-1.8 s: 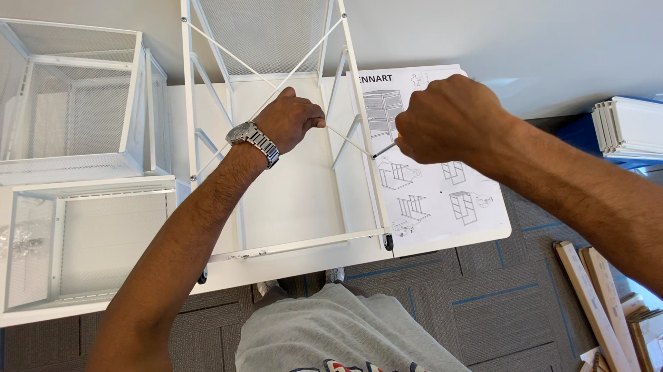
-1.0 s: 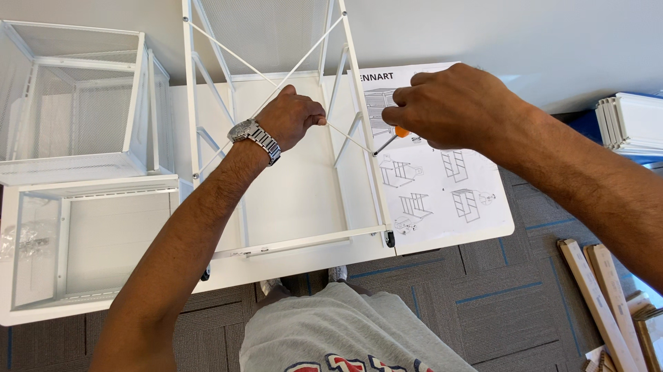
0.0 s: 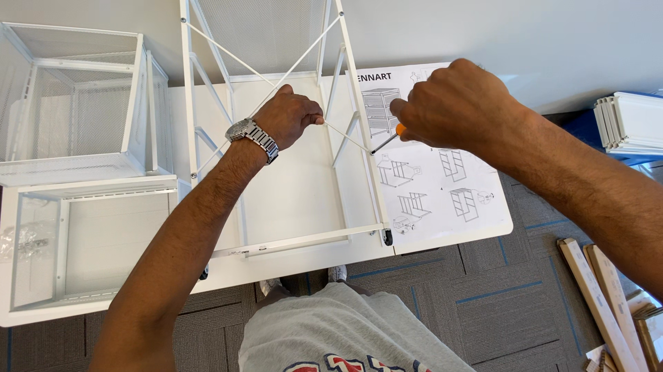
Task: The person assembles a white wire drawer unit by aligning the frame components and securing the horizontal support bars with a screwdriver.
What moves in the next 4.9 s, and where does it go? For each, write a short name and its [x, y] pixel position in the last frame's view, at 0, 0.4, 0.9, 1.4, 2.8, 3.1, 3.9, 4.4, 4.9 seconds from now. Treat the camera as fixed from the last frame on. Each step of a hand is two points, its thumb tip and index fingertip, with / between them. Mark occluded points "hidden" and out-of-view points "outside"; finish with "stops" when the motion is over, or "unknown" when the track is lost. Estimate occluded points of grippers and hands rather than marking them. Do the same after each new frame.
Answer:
orange-handled screwdriver: [401, 129] [394, 133] [380, 147] [379, 148] [424, 130] [413, 129] [399, 127] [397, 128] [390, 120]
right hand: [403, 131]/[424, 114] [419, 131]/[399, 126] [374, 154]/[377, 147] [380, 157]/[377, 142] [427, 138]/[419, 125] [417, 136]/[411, 128] [404, 131]/[399, 129] [402, 137]/[392, 118] [395, 129]/[377, 108]

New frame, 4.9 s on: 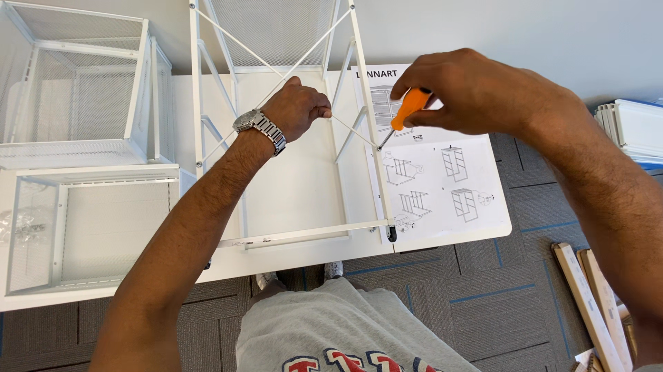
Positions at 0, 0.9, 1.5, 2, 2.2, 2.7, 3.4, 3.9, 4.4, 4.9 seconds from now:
right hand: [406, 127]/[389, 105] [433, 117]/[410, 114] [424, 113]/[400, 94] [414, 112]/[402, 116] [431, 117]/[406, 98] [423, 114]/[404, 95] [409, 130]/[407, 100] [423, 117]/[401, 120] [430, 123]/[405, 113] [418, 124]/[397, 94]

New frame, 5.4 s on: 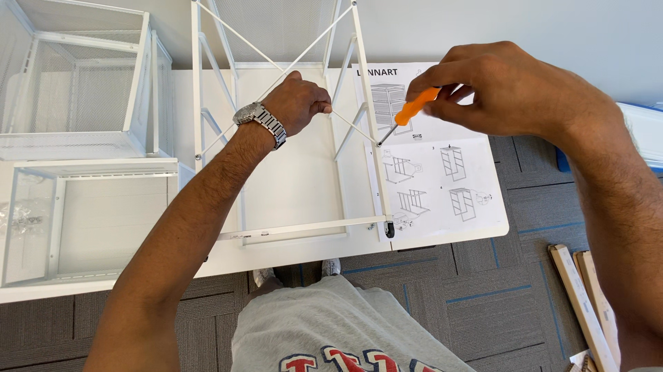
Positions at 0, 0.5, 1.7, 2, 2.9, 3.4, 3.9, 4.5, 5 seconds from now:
right hand: [437, 105]/[409, 99] [428, 101]/[411, 82] [430, 101]/[420, 90] [429, 106]/[418, 92] [427, 103]/[417, 91] [428, 99]/[422, 83] [421, 119]/[407, 107] [437, 109]/[407, 88] [426, 107]/[423, 83]

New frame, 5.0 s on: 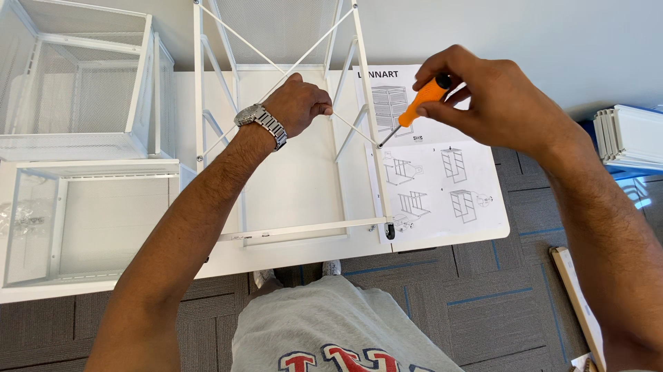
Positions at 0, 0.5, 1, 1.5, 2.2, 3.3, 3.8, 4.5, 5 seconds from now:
orange-handled screwdriver: [410, 115] [416, 113] [433, 106] [427, 130] [434, 130] [415, 219] [407, 228] [397, 196] [409, 181]
left hand: [329, 103]/[327, 113] [330, 105]/[325, 114] [331, 104]/[326, 112] [331, 111]/[326, 111] [331, 111]/[326, 110] [323, 102]/[318, 110] [321, 103]/[315, 110] [315, 106]/[321, 100] [320, 106]/[322, 97]
right hand: [425, 110]/[422, 86] [432, 109]/[438, 64] [457, 91]/[462, 68] [419, 137]/[411, 109] [406, 131]/[405, 124] [399, 216]/[402, 216] [390, 224]/[392, 224] [389, 199]/[390, 187] [420, 168]/[420, 165]

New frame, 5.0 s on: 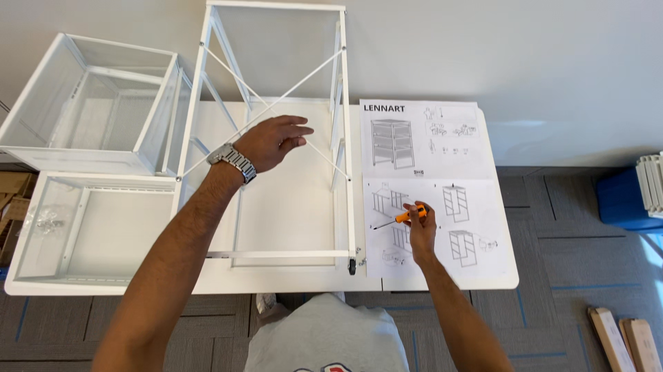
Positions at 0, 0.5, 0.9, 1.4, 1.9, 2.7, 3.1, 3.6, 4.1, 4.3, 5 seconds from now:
orange-handled screwdriver: [403, 218] [405, 170] [415, 125] [394, 56] [378, 25] [371, 21] [361, 16] [361, 15] [357, 20] [358, 24] [355, 30]
left hand: [306, 139]/[311, 131] [288, 133]/[296, 112] [250, 103]/[260, 86] [313, 85]/[320, 74] [313, 89]/[321, 86] stops
right hand: [413, 205]/[416, 202] [428, 173]/[418, 169] [431, 127]/[430, 129] [409, 48]/[426, 47] [381, 14]/[398, 9] [370, 8]/[384, 1] [363, 10]/outside outside [348, 11]/[362, 4] [357, 22]/[359, 12] [355, 30]/[357, 23]

